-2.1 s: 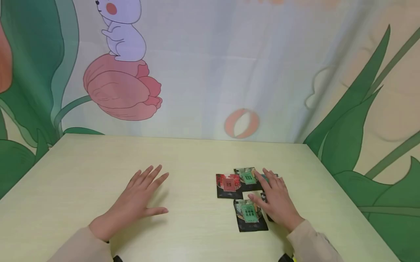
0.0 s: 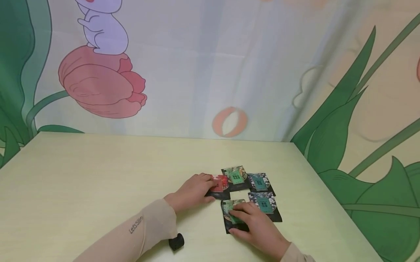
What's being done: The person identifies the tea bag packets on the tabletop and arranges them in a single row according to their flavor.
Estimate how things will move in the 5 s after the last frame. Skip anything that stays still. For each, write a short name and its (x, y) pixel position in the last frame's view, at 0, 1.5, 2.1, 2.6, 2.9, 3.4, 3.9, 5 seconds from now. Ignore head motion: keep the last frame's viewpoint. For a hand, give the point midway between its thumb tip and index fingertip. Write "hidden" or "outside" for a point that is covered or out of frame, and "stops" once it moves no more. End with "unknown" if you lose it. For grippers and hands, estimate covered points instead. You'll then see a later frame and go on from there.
red and black tea packet: (217, 187) (191, 193) (177, 200) (161, 205) (153, 209) (145, 211) stops
green and black tea packet: (236, 216) (236, 216) (236, 215) (237, 216) (236, 216) (237, 216) (237, 216) (225, 212)
left hand: (215, 187) (190, 193) (177, 200) (162, 207) (155, 210) (147, 213) (143, 214) (144, 214)
right hand: (226, 214) (226, 213) (226, 213) (226, 212) (225, 212) (225, 213) (226, 213) (215, 209)

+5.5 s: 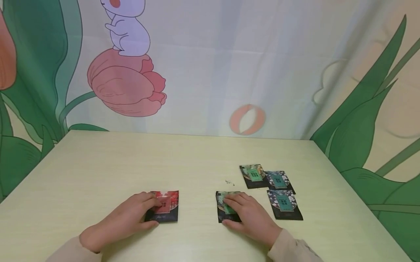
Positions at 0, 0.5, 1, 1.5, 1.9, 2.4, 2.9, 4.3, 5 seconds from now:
green and black tea packet: (230, 207) (218, 205) (207, 204) (200, 204) (195, 205) stops
right hand: (222, 203) (210, 202) (201, 201) (193, 201) (188, 202) (187, 203) (200, 191) (249, 176) (246, 179)

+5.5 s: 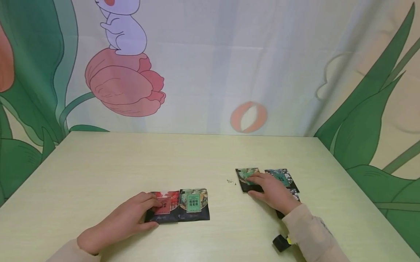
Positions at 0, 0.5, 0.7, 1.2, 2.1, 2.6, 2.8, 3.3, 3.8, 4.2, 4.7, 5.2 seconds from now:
green and black tea packet: (249, 180) (247, 183) (245, 185) (240, 190) (231, 197) (225, 202) stops
right hand: (245, 181) (242, 184) (240, 186) (235, 192) (226, 198) (221, 203) (220, 205) (218, 206) (220, 202) (228, 195) (250, 197) (272, 199)

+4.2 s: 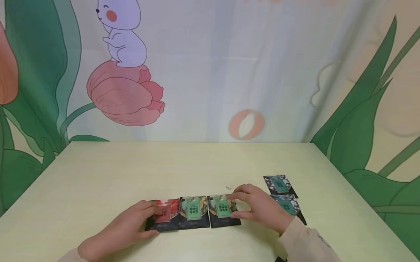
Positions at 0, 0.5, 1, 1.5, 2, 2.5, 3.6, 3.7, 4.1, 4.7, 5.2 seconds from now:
teal floral tea packet: (287, 209) (287, 209) (286, 209) (287, 210) (282, 211) (276, 210) (261, 207) (260, 208) (255, 207) (252, 207) (251, 207)
right hand: (227, 201) (249, 202) (271, 205) (277, 209) (272, 211) (266, 211) (254, 207) (253, 207) (250, 207) (246, 207) unknown

